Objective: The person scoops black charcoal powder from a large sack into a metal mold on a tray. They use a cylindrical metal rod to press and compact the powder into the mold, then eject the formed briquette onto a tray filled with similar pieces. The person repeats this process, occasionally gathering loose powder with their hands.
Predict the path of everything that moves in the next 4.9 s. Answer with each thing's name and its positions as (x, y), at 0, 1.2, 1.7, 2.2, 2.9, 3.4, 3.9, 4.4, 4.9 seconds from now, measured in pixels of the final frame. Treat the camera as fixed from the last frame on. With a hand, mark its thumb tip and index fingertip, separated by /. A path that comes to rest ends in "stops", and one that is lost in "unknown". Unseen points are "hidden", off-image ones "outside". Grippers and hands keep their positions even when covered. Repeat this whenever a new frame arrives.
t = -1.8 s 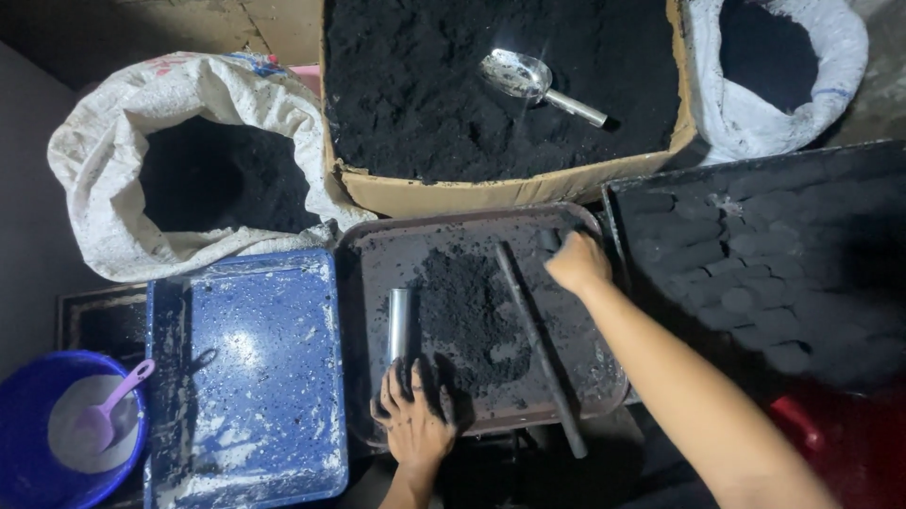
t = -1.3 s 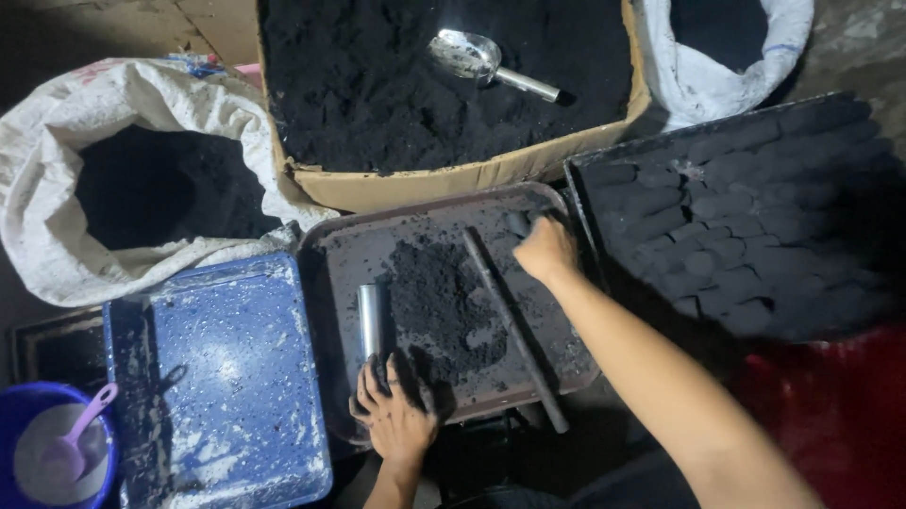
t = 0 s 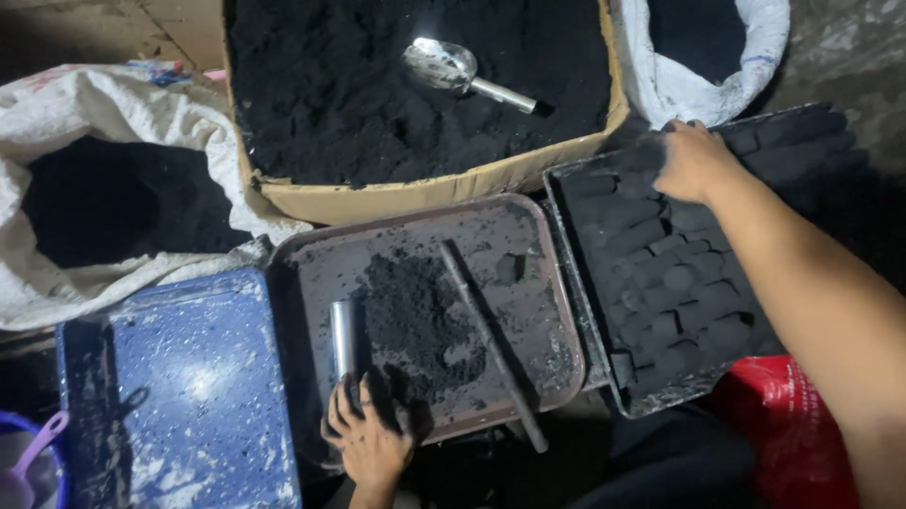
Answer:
cylindrical charcoal briquette: (647, 150) (658, 152) (636, 156) (629, 156) (639, 159) (631, 160) (631, 160) hidden hidden
small charcoal lump: (508, 267) (508, 267) (508, 267) (508, 267) (508, 267) (508, 267) (508, 267) (511, 261) (396, 307)
left hand: (406, 407)/(362, 378) (392, 377)/(377, 363) (406, 387)/(379, 360) (418, 382)/(377, 363) (409, 387)/(372, 365) (389, 389)/(370, 371) (404, 393)/(370, 369) (409, 405)/(364, 374) (404, 412)/(365, 374)
right hand: (662, 180)/(653, 155) (673, 182)/(668, 158) (650, 168)/(645, 156) (651, 164)/(646, 170) (669, 160)/(678, 145) (654, 163)/(657, 168) (568, 258)/(551, 226) (511, 294)/(498, 253) (409, 344)/(393, 308)

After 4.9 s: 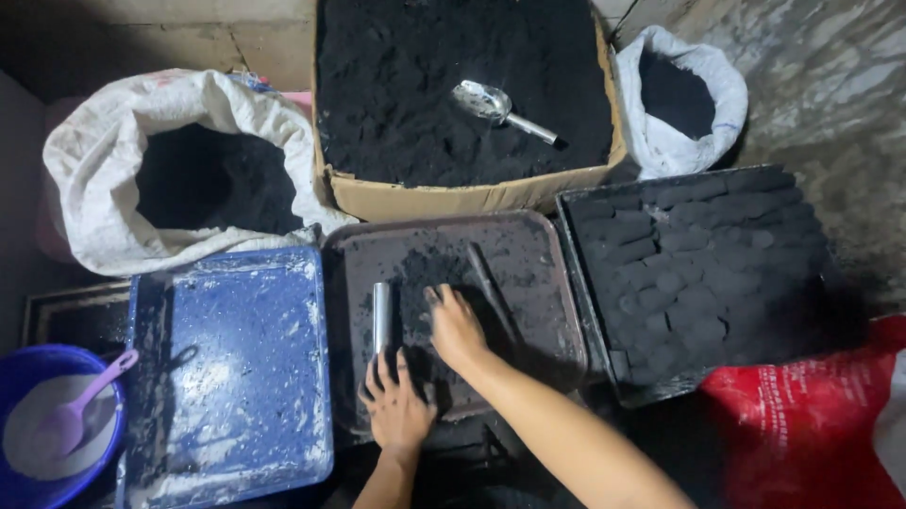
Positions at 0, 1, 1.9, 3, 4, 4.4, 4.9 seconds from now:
dark metal rod: (503, 317) (505, 317) (567, 311) (558, 301) stops
silver metal tube mold: (382, 318) (382, 318) (382, 318) (382, 318) (382, 318) (385, 304) (385, 246)
left hand: (429, 389)/(399, 351) (433, 386)/(401, 351) (432, 385)/(399, 351) (430, 387)/(399, 352) (429, 383)/(401, 347) (389, 343)/(364, 308) (361, 263)/(371, 235)
right hand: (441, 327)/(429, 294) (492, 340)/(511, 312) (542, 324)/(569, 309) (506, 243)/(520, 222) (470, 313)/(484, 279) (488, 390)/(460, 345) (456, 367)/(408, 362)

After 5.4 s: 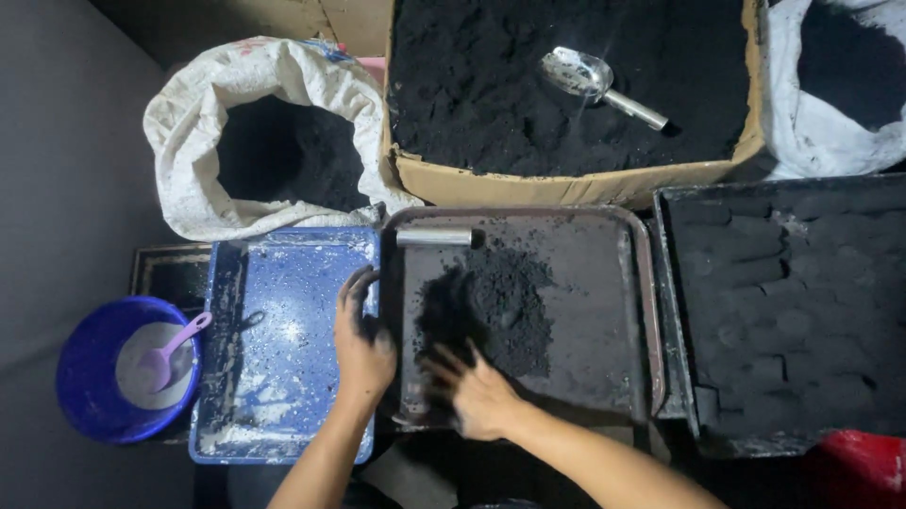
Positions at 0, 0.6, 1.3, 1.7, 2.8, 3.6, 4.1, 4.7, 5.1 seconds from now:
left hand: (377, 317)/(377, 273) (468, 306)/(425, 275) (481, 248)/(461, 225) (494, 280)/(489, 251) (499, 318)/(470, 263) (467, 331)/(478, 282) (505, 306)/(499, 268) (500, 287)/(500, 279) (487, 294)/(488, 278)
right hand: (448, 415)/(416, 384) (509, 371)/(507, 310) (521, 245)/(536, 211) (494, 304)/(495, 258) (508, 317)/(497, 271) (505, 312)/(496, 281) (499, 370)/(514, 293) (492, 300)/(513, 280) (506, 315)/(507, 278)

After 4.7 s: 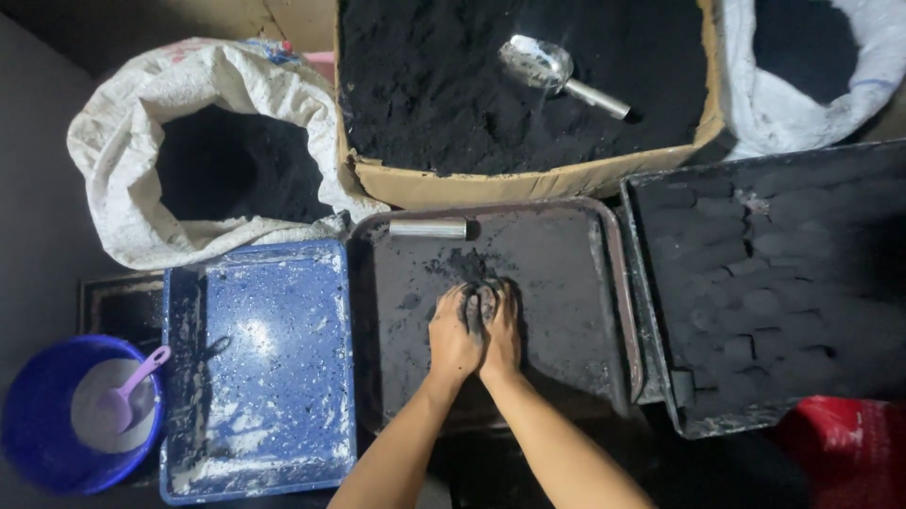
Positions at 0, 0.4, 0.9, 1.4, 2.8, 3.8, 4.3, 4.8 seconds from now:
left hand: (476, 294)/(477, 285) (464, 303)/(464, 285) (478, 286)/(470, 252) (488, 293)/(489, 284) (482, 287)/(479, 291) (482, 290)/(480, 276) (465, 311)/(461, 282) (488, 289)/(489, 278)
right hand: (470, 305)/(491, 282) (485, 319)/(484, 282) (464, 361)/(495, 286) (461, 320)/(483, 276) (491, 322)/(488, 287) (476, 293)/(482, 275) (491, 358)/(499, 288) (475, 315)/(494, 278)

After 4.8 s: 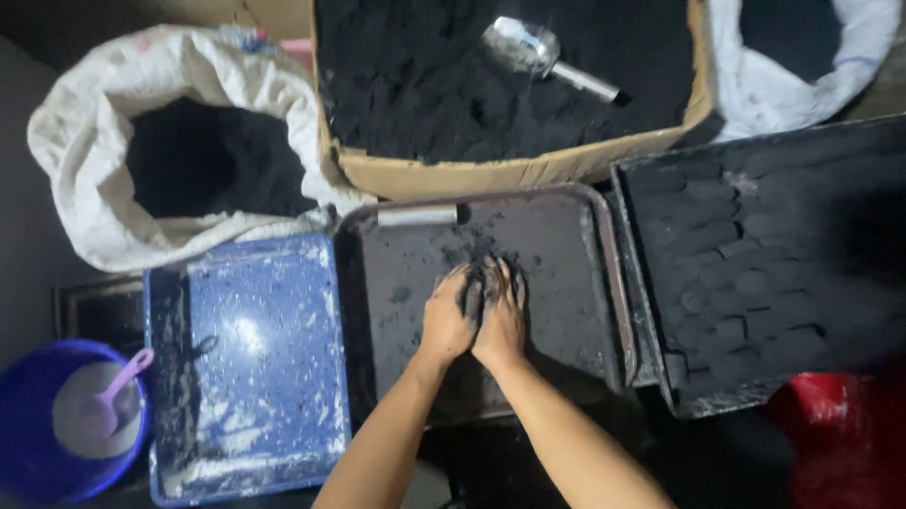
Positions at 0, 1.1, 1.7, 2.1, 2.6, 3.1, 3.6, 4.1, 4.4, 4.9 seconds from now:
small pile of charcoal powder: (478, 290) (485, 320) (480, 323) (478, 311) (482, 314) (486, 302) (480, 306) (481, 306) (481, 302) (487, 311)
left hand: (478, 289)/(479, 277) (462, 370)/(475, 299) (454, 352)/(470, 306) (499, 349)/(460, 282) (472, 328)/(475, 296) (481, 327)/(458, 283) (478, 324)/(468, 286) (498, 385)/(439, 313) (496, 363)/(457, 292) (480, 257)/(463, 229)
right hand: (467, 315)/(485, 276) (508, 373)/(492, 304) (507, 332)/(491, 298) (483, 309)/(471, 271) (503, 331)/(483, 290) (501, 323)/(520, 280) (496, 333)/(492, 284) (527, 329)/(556, 293) (498, 315)/(511, 281) (483, 257)/(478, 224)

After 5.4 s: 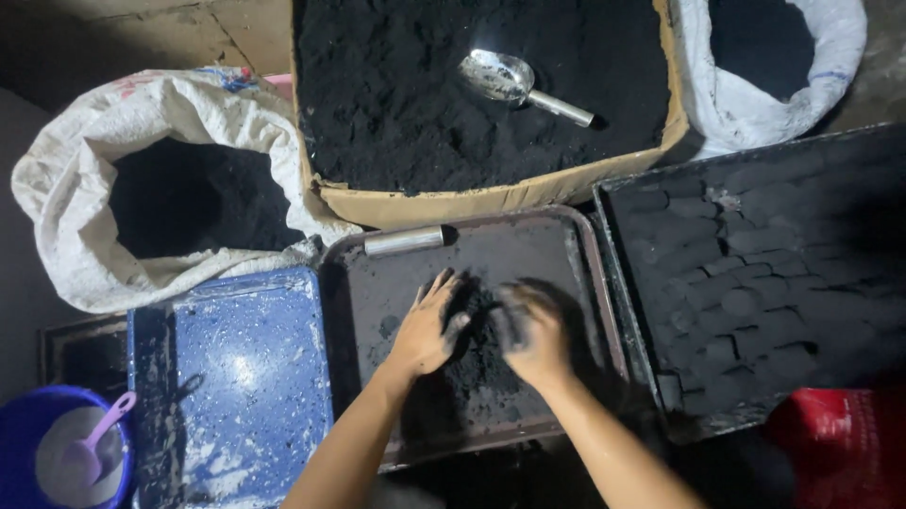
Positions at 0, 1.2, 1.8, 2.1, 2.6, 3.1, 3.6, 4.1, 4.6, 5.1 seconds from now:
dark metal rod: (587, 308) (408, 270) (425, 267) (433, 264) stops
small pile of charcoal powder: (478, 336) (481, 357) (493, 356) stops
left hand: (469, 316)/(466, 283) (476, 347)/(479, 336) (480, 340)/(486, 323) (497, 338)/(496, 312) stops
right hand: (497, 322)/(499, 297) (433, 288)/(421, 270) (453, 278)/(443, 256) (540, 285)/(537, 235) (581, 258)/(571, 231) (580, 316)/(584, 272) (599, 280)/(586, 257) (586, 322)/(581, 264) (586, 317)/(564, 275) (593, 339)/(592, 291)

